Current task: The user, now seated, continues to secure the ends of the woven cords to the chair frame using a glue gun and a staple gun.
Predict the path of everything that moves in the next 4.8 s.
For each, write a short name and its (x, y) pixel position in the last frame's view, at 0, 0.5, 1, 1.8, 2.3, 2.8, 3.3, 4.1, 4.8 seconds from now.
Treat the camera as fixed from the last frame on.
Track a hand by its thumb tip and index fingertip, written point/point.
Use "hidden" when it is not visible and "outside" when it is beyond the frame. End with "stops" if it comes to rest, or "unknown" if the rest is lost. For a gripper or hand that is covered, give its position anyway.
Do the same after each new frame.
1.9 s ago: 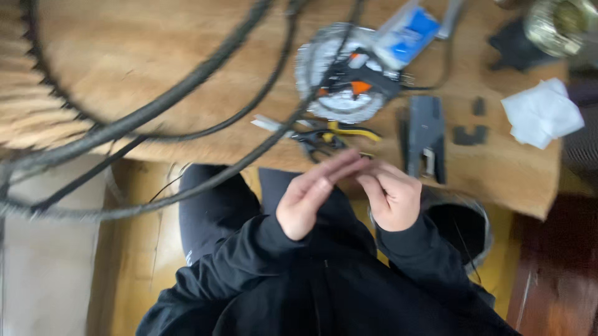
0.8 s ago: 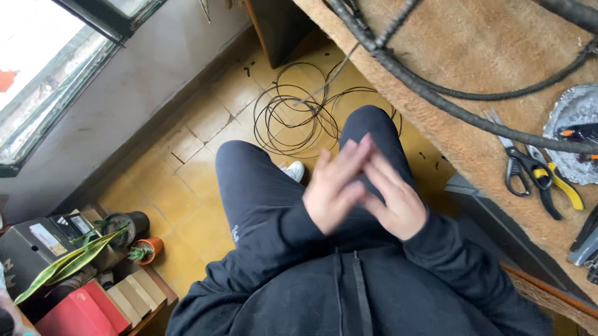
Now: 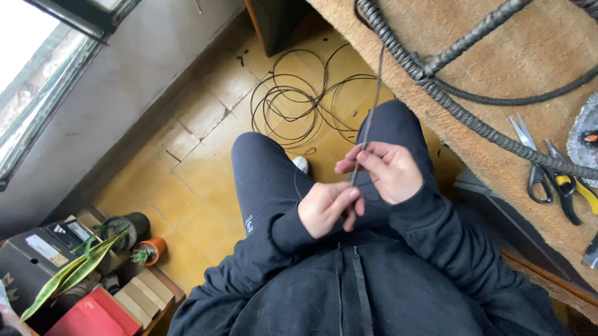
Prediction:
long dark weaving cord: (361, 157) (345, 155) (338, 128) (397, 65) (371, 103) (361, 96) (375, 93) (356, 100) (331, 104)
left hand: (356, 193)/(363, 216) (327, 185)/(328, 206) (318, 119)/(296, 124) (299, 39)/outside outside outside outside outside (278, 86)/(308, 100)
right hand: (359, 158)/(348, 162) (334, 189)/(320, 149) (317, 110)/(307, 71) outside (373, 41)/(389, 56) (377, 38)/(361, 47) (507, 13)/outside outside (268, 106)/(341, 56)

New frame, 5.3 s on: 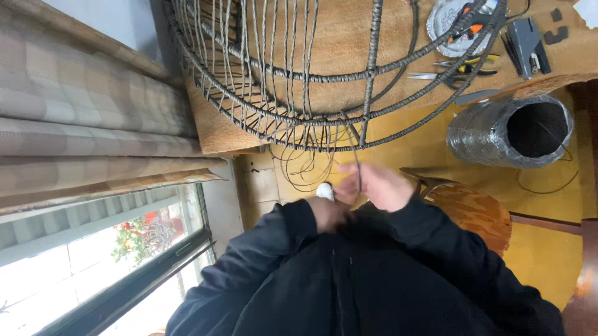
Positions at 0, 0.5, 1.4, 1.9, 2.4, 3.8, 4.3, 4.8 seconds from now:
long dark weaving cord: (358, 173) (329, 170) (334, 165) (377, 181) (353, 149) (342, 171) (352, 180) (351, 140)
left hand: (349, 228)/(359, 223) (347, 202)/(360, 174) (339, 199)/(365, 176) (351, 207)/(365, 193) (380, 236)/(371, 235) (359, 193)/(376, 190) (333, 191)/(351, 172) (372, 174)/(383, 173)
right hand: (362, 174)/(341, 173) (361, 212)/(353, 210) (351, 223)/(353, 219) (391, 214)/(381, 227) (398, 165)/(357, 164) (340, 126)/(337, 142) (354, 232)/(353, 228) (349, 144)/(351, 123)

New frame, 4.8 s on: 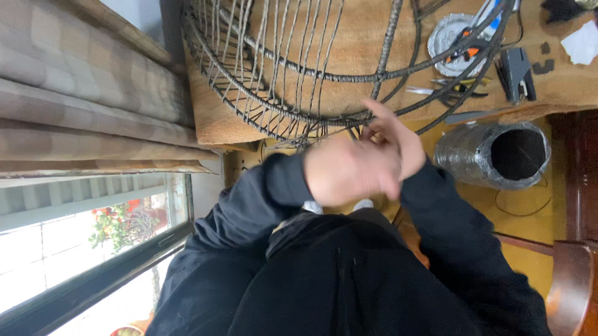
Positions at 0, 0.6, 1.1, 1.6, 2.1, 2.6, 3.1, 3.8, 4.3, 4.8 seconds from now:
long dark weaving cord: (360, 135) (364, 147) (436, 131) (427, 192) (352, 131) (387, 183) (363, 183) (356, 147) (337, 149) (356, 166)
left hand: (384, 164)/(391, 168) (366, 113)/(363, 105) (406, 120)/(400, 104) (428, 171)/(431, 170) (329, 212)/(326, 202) (408, 262)/(415, 252) (350, 158)/(373, 138) (352, 153)/(376, 147) (333, 148)/(361, 133) (373, 207)/(399, 201)
right hand: (354, 142)/(358, 122) (409, 116)/(407, 106) (374, 110)/(381, 111) (448, 155)/(446, 171) (460, 165)/(452, 197) (384, 175)/(358, 185) (369, 220)/(368, 203) (378, 176)/(364, 194) (364, 215)/(365, 221) (388, 212)/(366, 211)

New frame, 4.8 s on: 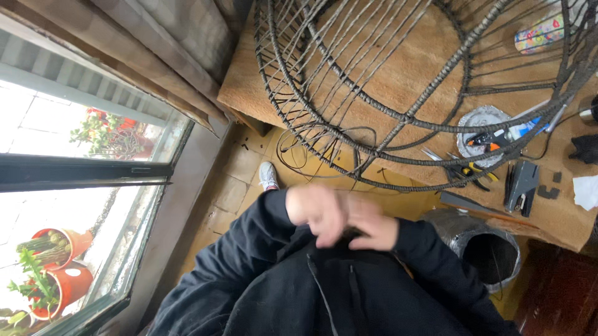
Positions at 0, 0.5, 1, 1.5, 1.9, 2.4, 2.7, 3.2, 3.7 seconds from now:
long dark weaving cord: (350, 187) (381, 179) (375, 243) (357, 180) (364, 188) (340, 202) (355, 193) (332, 181) (342, 168)
left hand: (347, 230)/(372, 236) (356, 246)/(359, 248) (356, 250)/(356, 251) (332, 189)/(338, 189) (373, 228)/(374, 216) (328, 177)/(343, 187) (332, 168)/(349, 166) (315, 151)/(322, 150) (337, 178)/(335, 167)
right hand: (357, 241)/(338, 232) (370, 212)/(357, 226) (406, 167)/(369, 163) (362, 189)/(366, 187) (359, 179)/(349, 193) (355, 230)/(363, 232) (363, 208)/(364, 203) (371, 156)/(375, 150) (387, 107)/(393, 108)

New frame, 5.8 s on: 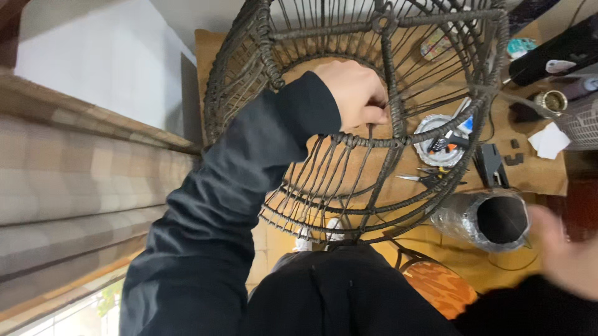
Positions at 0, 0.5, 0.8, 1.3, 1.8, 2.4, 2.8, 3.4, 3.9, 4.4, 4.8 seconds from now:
long dark weaving cord: (370, 133) (389, 121) (374, 145) (362, 152) (361, 164) (364, 188) (367, 217) (332, 202) (325, 266) (334, 239) (363, 238)
left hand: (387, 119)/(367, 119) (392, 110)/(363, 104) (370, 108)/(365, 102) (363, 200)/(355, 168) (365, 175)/(353, 175) (306, 235)/(343, 233) (310, 218)/(327, 240) (324, 271)/(335, 282) (321, 268)/(323, 280) (342, 275)/(354, 274) (350, 285)/(337, 289)

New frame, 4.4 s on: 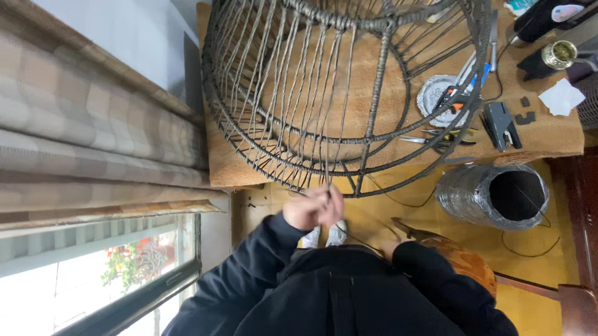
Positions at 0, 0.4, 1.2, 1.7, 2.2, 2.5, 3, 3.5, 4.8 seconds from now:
long dark weaving cord: (329, 187) (359, 183) (354, 190) (358, 184) (349, 201) (329, 165) (354, 185) (336, 198) (362, 183)
left hand: (336, 212)/(349, 211) (346, 233)/(333, 243) (365, 259)/(357, 250) (360, 258)/(357, 255) (346, 238)/(355, 236) (334, 193)/(340, 189) (361, 232)/(364, 247) (363, 244)/(366, 237) (360, 229)/(356, 225)
right hand: (353, 250)/(357, 252) (365, 202)/(361, 224) (368, 209)/(361, 200) (362, 212)/(349, 217) (368, 225)/(372, 250) (377, 228)/(377, 226) (359, 217)/(351, 218) (372, 240)/(368, 247) (366, 203)/(358, 213)

